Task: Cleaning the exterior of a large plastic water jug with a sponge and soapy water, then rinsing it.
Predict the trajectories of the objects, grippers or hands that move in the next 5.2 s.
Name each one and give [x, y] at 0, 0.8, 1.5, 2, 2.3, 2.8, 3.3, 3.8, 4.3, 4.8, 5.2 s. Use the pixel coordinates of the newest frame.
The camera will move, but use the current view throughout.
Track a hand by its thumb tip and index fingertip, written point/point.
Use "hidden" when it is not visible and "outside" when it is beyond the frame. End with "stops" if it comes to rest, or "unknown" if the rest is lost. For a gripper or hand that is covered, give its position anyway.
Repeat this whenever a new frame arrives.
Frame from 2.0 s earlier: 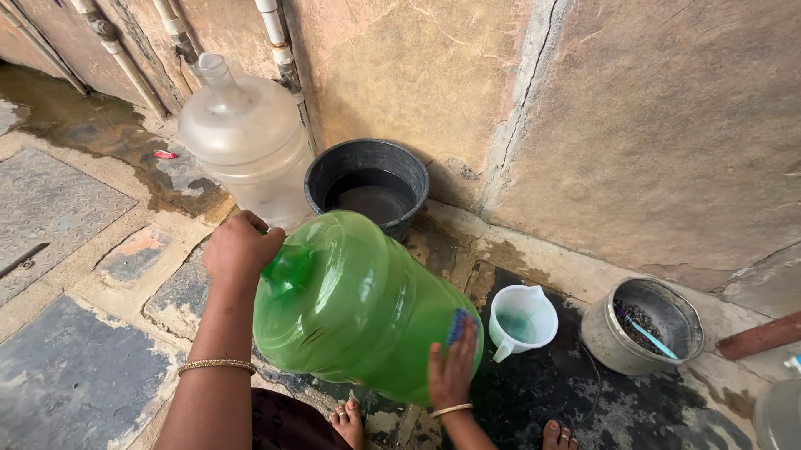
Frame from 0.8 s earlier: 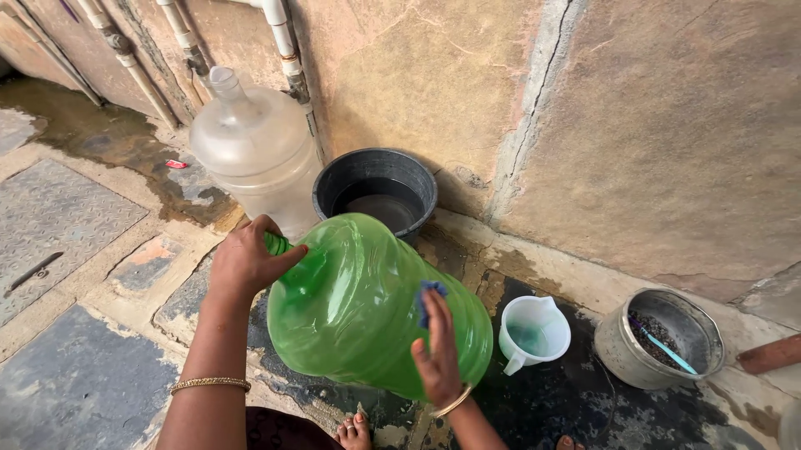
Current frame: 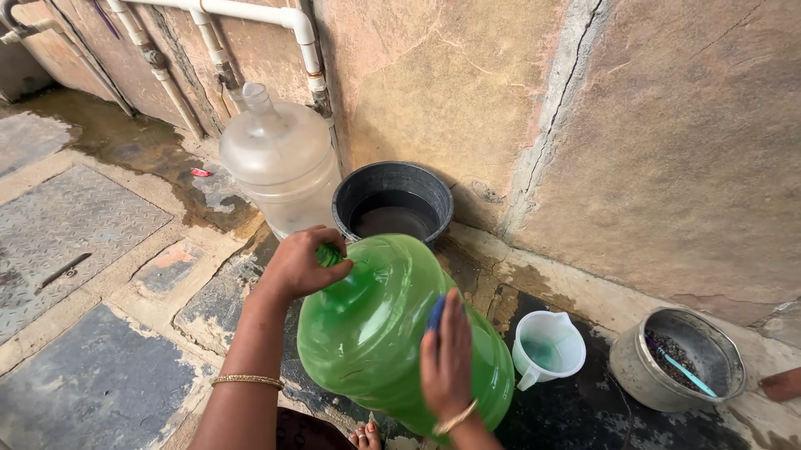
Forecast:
large green plastic water jug: [398, 335] [387, 354] [420, 330] [408, 350] [406, 349] [408, 350] [410, 356] stops
blue scrubbing sponge: [437, 312] [399, 272] [368, 339] [487, 289] [486, 293] [484, 300] hidden hidden hidden hidden hidden
left hand: [347, 265]/[337, 252] [362, 264]/[354, 256] [377, 266]/[370, 256] [385, 275]/[379, 265] [387, 276]/[382, 264] [389, 277]/[384, 265] [400, 283]/[393, 271] [418, 290]/[411, 277] [416, 288]/[411, 278] [408, 288]/[402, 277] [410, 290]/[404, 278]
right hand: [428, 340]/[447, 302] [396, 293]/[396, 264] [372, 361]/[368, 320] [488, 300]/[483, 273] [481, 309]/[456, 290] [457, 299]/[463, 293] [465, 320]/[473, 311] [481, 330]/[488, 319] [484, 329]/[491, 320] [483, 326]/[466, 309] [489, 334]/[477, 324]

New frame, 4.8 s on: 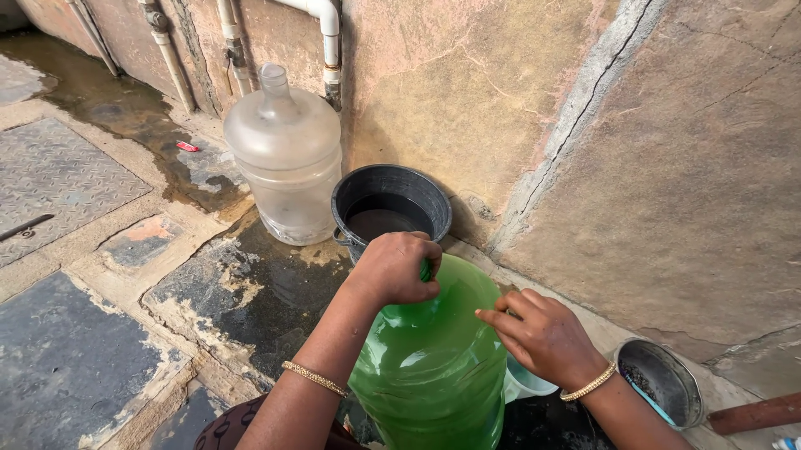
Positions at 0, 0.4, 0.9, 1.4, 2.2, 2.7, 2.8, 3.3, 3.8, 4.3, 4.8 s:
blue scrubbing sponge: hidden hidden [516, 339] [524, 310] [505, 368] [499, 367] [506, 362] [515, 355] [515, 352] [506, 345] [555, 297]
right hand: [496, 331]/[482, 313] [499, 339]/[489, 328] [491, 338]/[491, 326] [532, 289]/[525, 287] [492, 327]/[480, 304] [483, 345]/[471, 311] [486, 339]/[474, 306] [490, 335]/[476, 315] [482, 343]/[476, 316] [465, 352]/[484, 327] [526, 313]/[529, 285]

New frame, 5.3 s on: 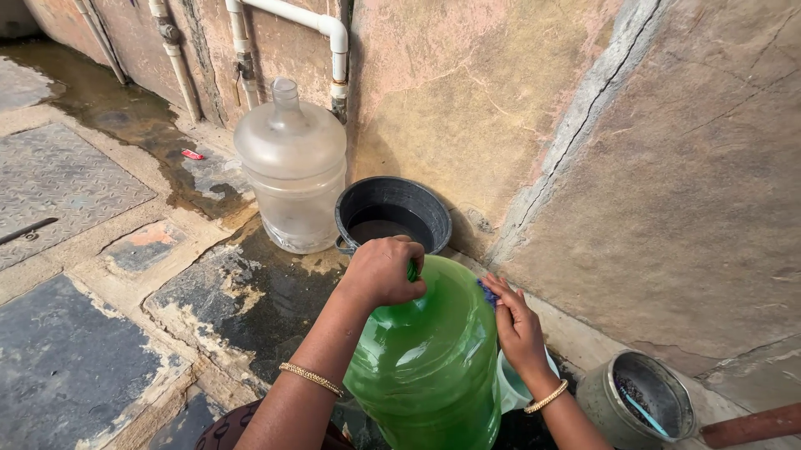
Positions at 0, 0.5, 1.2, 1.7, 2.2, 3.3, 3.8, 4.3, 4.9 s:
large green plastic water jug: [423, 355] [422, 353] [447, 340] [462, 335] [460, 318] [421, 354] [434, 343] [430, 340] [409, 331]
blue scrubbing sponge: [488, 294] [493, 299] [476, 302] [443, 342] hidden [463, 270] [441, 289] [419, 308] [426, 339]
left hand: [417, 286]/[412, 274] [417, 286]/[412, 274] [444, 290]/[433, 275] [418, 289]/[409, 276] [442, 279]/[438, 260] [419, 280]/[411, 268] [411, 262]/[404, 258] [399, 258]/[390, 253] [379, 269]/[361, 249]
right hand: [494, 314]/[474, 294] [485, 300]/[486, 279] [431, 354]/[443, 306] [435, 354]/[440, 326] [449, 310]/[485, 285] [436, 311]/[449, 272] [322, 339]/[338, 298] [390, 334]/[395, 306] [402, 385]/[433, 340]

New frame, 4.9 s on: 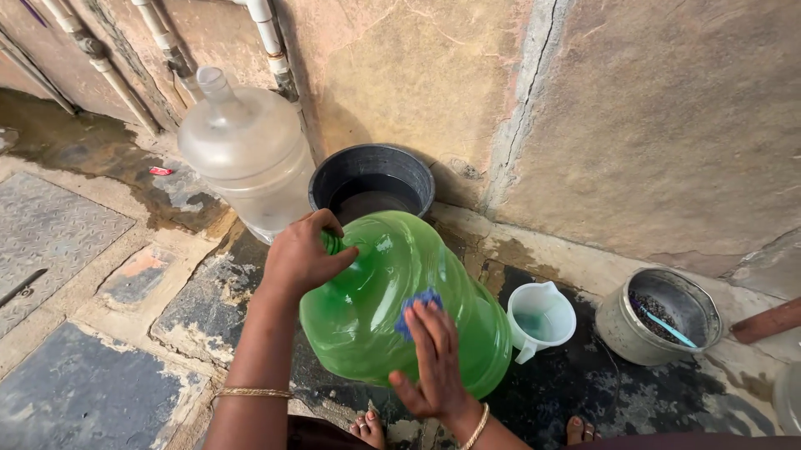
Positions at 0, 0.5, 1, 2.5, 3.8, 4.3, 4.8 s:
large green plastic water jug: [400, 306] [398, 301] [399, 305] [390, 300] [374, 287] [377, 307] [367, 293]
blue scrubbing sponge: [417, 311] [427, 304] [459, 298] [510, 294] [402, 291] [393, 298] [383, 304]
left hand: [354, 251]/[331, 235] [323, 255]/[301, 246] [323, 257]/[304, 247] [308, 264]/[264, 261] [299, 263]/[269, 260] [288, 269]/[265, 280] [298, 265]/[272, 255]
right hand: [401, 363]/[424, 311] [423, 355]/[442, 297] [457, 333]/[473, 297] [506, 282]/[501, 293] [412, 315]/[422, 274] [495, 310]/[476, 309] [395, 323]/[408, 283]

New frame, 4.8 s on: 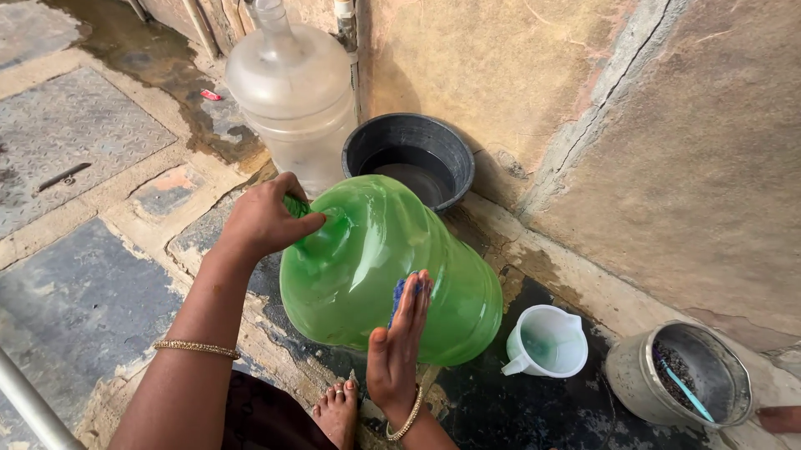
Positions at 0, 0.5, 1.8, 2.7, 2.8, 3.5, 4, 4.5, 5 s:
large green plastic water jug: [388, 275] [380, 275] [354, 262] [370, 262] [372, 251] [398, 244] [397, 252] [390, 256] [379, 269]
blue scrubbing sponge: [403, 295] [411, 303] [405, 297] [440, 395] [448, 387] stops
left hand: [322, 224]/[297, 204] [321, 226]/[299, 211] [323, 205]/[303, 178] [337, 206]/[319, 184] [343, 205]/[320, 184] [360, 201]/[338, 179] [335, 203]/[319, 181] [358, 203]/[341, 180] [378, 206]/[353, 179]
right hand: [410, 319]/[436, 278] [415, 331]/[440, 289] [409, 319]/[433, 280] [442, 358]/[454, 365] [462, 334]/[460, 346] [509, 248]/[497, 248] [530, 296]/[531, 291] [563, 292]/[563, 287] [490, 269]/[515, 259]

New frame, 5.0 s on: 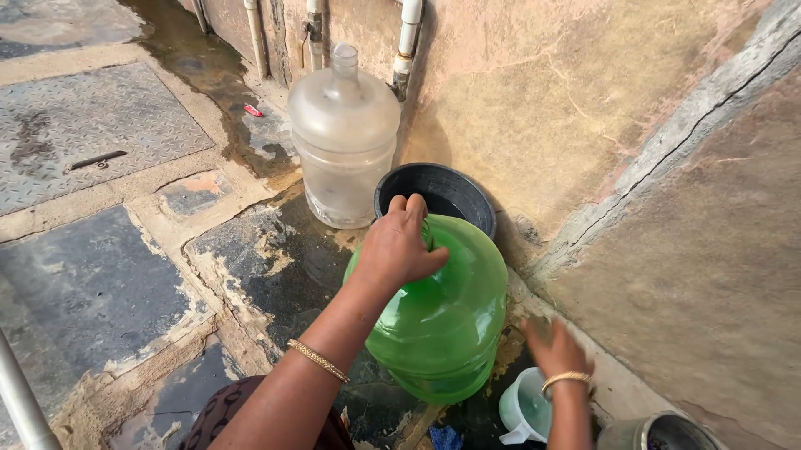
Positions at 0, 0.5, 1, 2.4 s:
large green plastic water jug: [432, 309] [435, 322] [431, 331] [424, 339]
white plastic mug with spout: [531, 405] [557, 383] [571, 195] [517, 178]
left hand: [439, 250]/[419, 221] [485, 275]/[466, 231] [505, 266]/[490, 238] [499, 264]/[486, 239]
right hand: [518, 323]/[540, 316] [535, 385]/[554, 376] [551, 258]/[551, 251] [528, 240]/[523, 223]

